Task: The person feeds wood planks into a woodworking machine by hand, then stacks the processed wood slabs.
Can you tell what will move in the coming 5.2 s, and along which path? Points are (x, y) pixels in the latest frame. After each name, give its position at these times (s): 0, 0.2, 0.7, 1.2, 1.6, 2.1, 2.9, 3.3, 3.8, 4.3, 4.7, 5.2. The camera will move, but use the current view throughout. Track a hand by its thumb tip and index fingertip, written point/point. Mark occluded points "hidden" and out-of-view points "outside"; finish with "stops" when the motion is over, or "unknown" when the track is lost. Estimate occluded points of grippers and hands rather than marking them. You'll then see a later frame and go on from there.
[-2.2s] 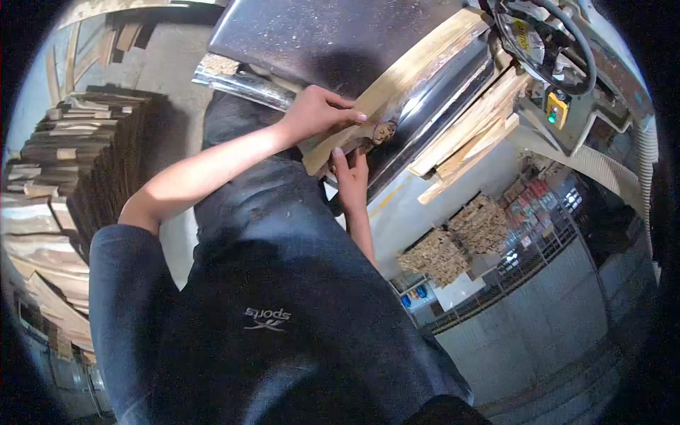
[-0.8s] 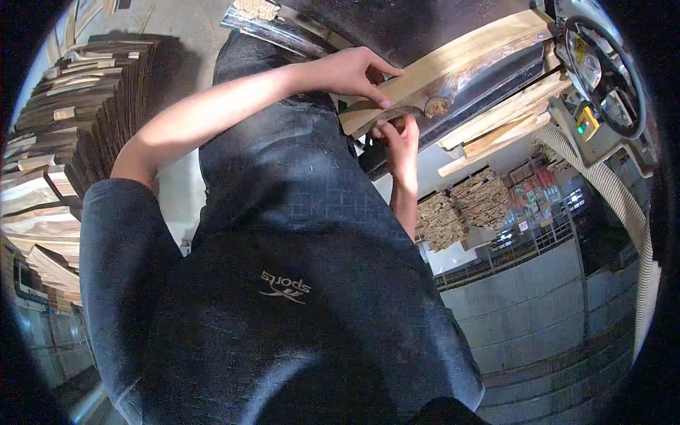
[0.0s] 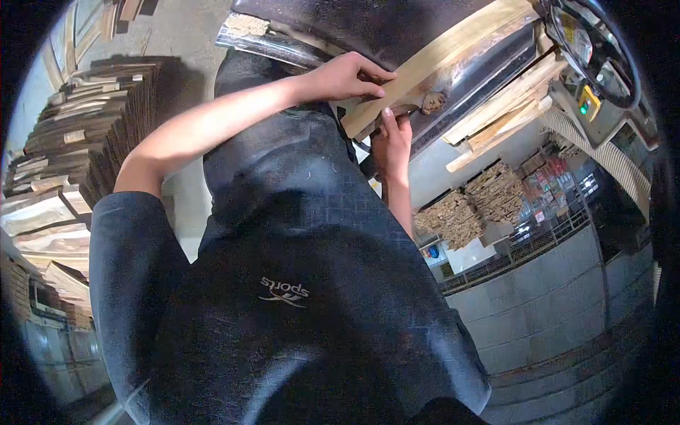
long pale yellow wood strip: (433, 57) (434, 56) (429, 60) (424, 59) (424, 59) (403, 28) outside outside outside (466, 79) (472, 105) (474, 89)
brown plank with a knot: (446, 81) (447, 81) (443, 82) (441, 80) (441, 79) (440, 65) (476, 57) (507, 34) (528, 43) (528, 43) hidden hidden
pale pinkish wood strip: hidden hidden hidden hidden hidden hidden hidden hidden hidden (494, 8) (497, 80) (522, 61)
left hand: (382, 95)/(393, 78) (382, 93)/(391, 74) (468, 35)/(471, 32) (476, 43)/(464, 27) (476, 42)/(465, 28) outside (471, 65)/(488, 54) (515, 23)/(536, 20) unknown
right hand: (389, 108)/(388, 95) (385, 109)/(390, 94) (387, 109)/(393, 95) (386, 107)/(380, 100) (385, 106)/(379, 101) (408, 118)/(397, 108) (401, 113)/(387, 109) (426, 68)/(420, 53) (390, 92)/(433, 79) (407, 188)/(425, 185) (418, 180)/(423, 178) (445, 152)/(449, 146)

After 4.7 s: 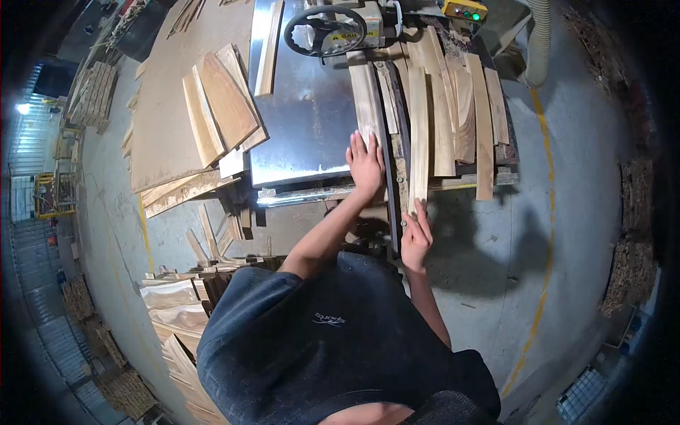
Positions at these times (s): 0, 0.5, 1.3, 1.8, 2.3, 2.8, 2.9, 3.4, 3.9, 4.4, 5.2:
long pale yellow wood strip: (419, 138) (400, 130) stops
pale pinkish wood strip: (367, 112) (358, 88) (350, 70) hidden hidden hidden hidden hidden hidden hidden hidden
two-tone narrow wood strip: (269, 48) (269, 48) (308, 116) (368, 133) (359, 105) (343, 80) (348, 74) (348, 74) hidden hidden hidden
wide reddish plank: (228, 100) (228, 100) (228, 100) (228, 100) (228, 100) (220, 93) (224, 95) (310, 152) (357, 130) (344, 105) (331, 74)
tan straight-grained plank: (244, 85) (244, 85) (244, 85) (244, 85) (244, 85) (244, 85) (244, 85) (244, 85) (244, 85) (237, 97) (260, 143)
left hand: (379, 148)/(371, 132) (365, 88)/(360, 77) (324, 164)/(327, 149) (379, 159)/(375, 139) (367, 113)/(357, 90) (248, 99)/(221, 98) (254, 105)/(231, 101) (315, 188)/(294, 168) (363, 156)/(338, 135) (270, 106)/(252, 101) (247, 174)/(269, 159)
right hand: (412, 221)/(405, 213) (386, 178)/(382, 173) (327, 198)/(333, 186) (375, 208)/(361, 213) (366, 156)/(357, 165) (336, 122)/(339, 126) (332, 127)/(333, 130) (352, 210)/(359, 211) (368, 204)/(360, 213) (366, 151)/(359, 162) (311, 172)/(311, 167)

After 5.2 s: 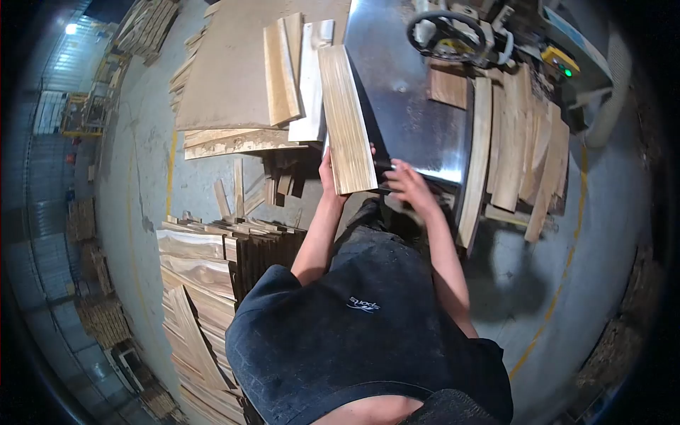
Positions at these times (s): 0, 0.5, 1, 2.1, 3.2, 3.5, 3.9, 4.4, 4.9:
tan straight-grained plank: (346, 119) (425, 166) (451, 135) (447, 82) hidden hidden hidden hidden hidden
whitish plank: (309, 85) (309, 85) (309, 85) (315, 81) (448, 125) (445, 106) (445, 93) (449, 76) hidden
orange-tan plank: (279, 72) (279, 72) (279, 72) (279, 72) (279, 72) (279, 72) (280, 65) (348, 131) (446, 150)
left hand: (330, 147)/(356, 139) (412, 212)/(399, 183) (440, 155)/(430, 130) (316, 131)/(306, 121) (453, 138)/(443, 116) (382, 67)/(371, 56) (295, 95)/(276, 86) (360, 169)/(341, 149) (429, 178)/(420, 153)
right hand: (400, 167)/(396, 161) (421, 243)/(418, 234) (444, 191)/(430, 192) (431, 127)/(426, 129) (447, 181)/(429, 189) (453, 146)/(439, 152) (454, 114)/(442, 117) (408, 185)/(402, 197) (436, 217)/(420, 225)

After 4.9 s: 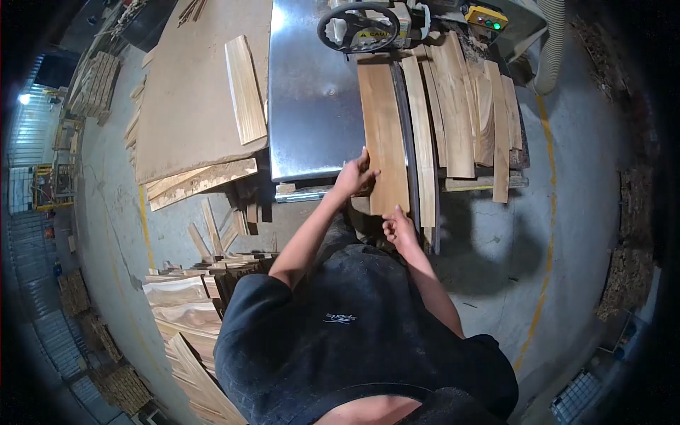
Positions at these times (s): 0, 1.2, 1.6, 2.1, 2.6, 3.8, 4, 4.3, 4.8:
orange-tan plank: (385, 138) (370, 70) (370, 70) hidden hidden hidden hidden hidden hidden
light tan grained plank: (245, 90) (250, 130) (344, 159) (386, 126) (378, 101) (374, 58) hidden hidden hidden
narrow reddish wood strip: hidden (282, 18) (282, 18) (282, 18) (282, 18) (332, 116) (370, 134) (394, 119) (387, 96)
left hand: (377, 170)/(363, 148) (276, 166)/(261, 154) (350, 220)/(334, 194) (390, 146)/(379, 118) (323, 56)/(309, 48) (357, 167)/(336, 139) (385, 193)/(371, 166) (402, 163)/(391, 140) (367, 102)/(365, 86)
right hand: (395, 206)/(382, 218) (355, 130)/(350, 139) (365, 225)/(363, 228) (392, 190)/(376, 203) (390, 145)/(377, 159) (366, 180)/(364, 197) (383, 204)/(375, 220) (392, 182)/(381, 192) (391, 130)/(381, 143)

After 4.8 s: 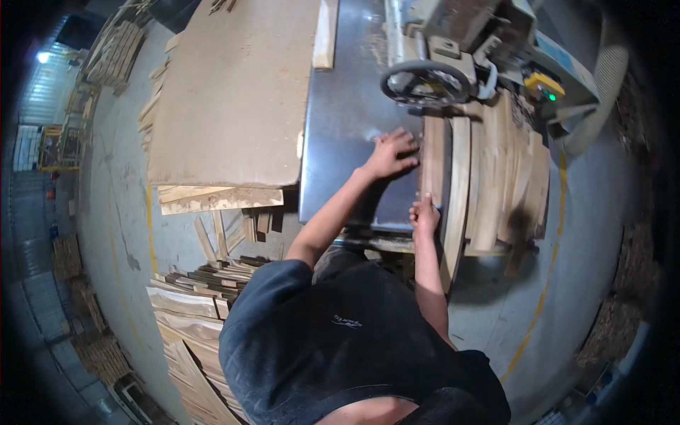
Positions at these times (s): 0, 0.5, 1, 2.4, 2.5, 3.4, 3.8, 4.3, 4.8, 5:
narrow reddish wood strip: (433, 159) (433, 136) (439, 122) hidden hidden hidden hidden hidden hidden hidden
narrow whitish wood strip: (325, 34) (323, 40) (391, 188) (434, 129) (435, 124) hidden hidden hidden hidden hidden
narrow orange-brown wood strip: hidden hidden hidden (340, 3) (345, 6) (432, 208) (438, 178) (434, 147) (436, 129) (436, 129)
narrow light tan wood strip: hidden hidden hidden hidden hidden (522, 123) (522, 123) (335, 3) (370, 111) (386, 196)
left hand: (412, 162)/(413, 142) (333, 89)/(330, 79) (378, 223)/(372, 201) (361, 44)/(351, 34) (357, 49)/(350, 43) (423, 236)/(422, 205) (439, 184)/(436, 154) (357, 55)/(345, 46) (362, 156)/(361, 149) (368, 192)/(357, 176)
right hand: (428, 193)/(415, 204) (428, 152)/(418, 161) (392, 233)/(384, 231) (428, 163)/(416, 173) (425, 157)/(415, 165) (411, 268)/(400, 266) (423, 218)/(411, 224) (430, 175)/(418, 185) (398, 174)/(386, 182) (380, 231)/(376, 236)

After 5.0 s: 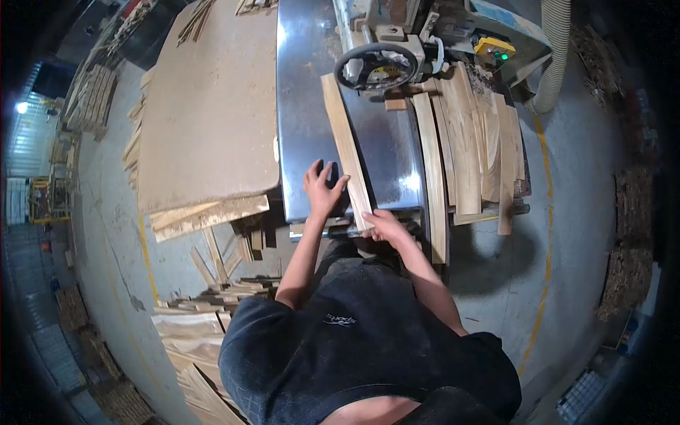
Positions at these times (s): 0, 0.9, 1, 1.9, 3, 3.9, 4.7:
narrow light tan wood strip: (346, 151) (415, 152) (411, 146) (397, 107) hidden hidden hidden
long grained wood slab: (204, 395) (204, 395) (204, 395) (204, 395) (204, 395) outside outside
left hand: (345, 178)/(331, 165) (405, 138)/(391, 122) (403, 130)/(389, 115) (371, 152)/(372, 147) (302, 349)/(307, 345) (296, 412)/(297, 406) (363, 340)/(366, 330)
right hand: (364, 213)/(362, 220) (406, 190)/(392, 200) (405, 181)/(391, 192) (392, 146)/(387, 151) (376, 254)/(371, 252) (191, 390)/(182, 387) (231, 415)/(223, 395)

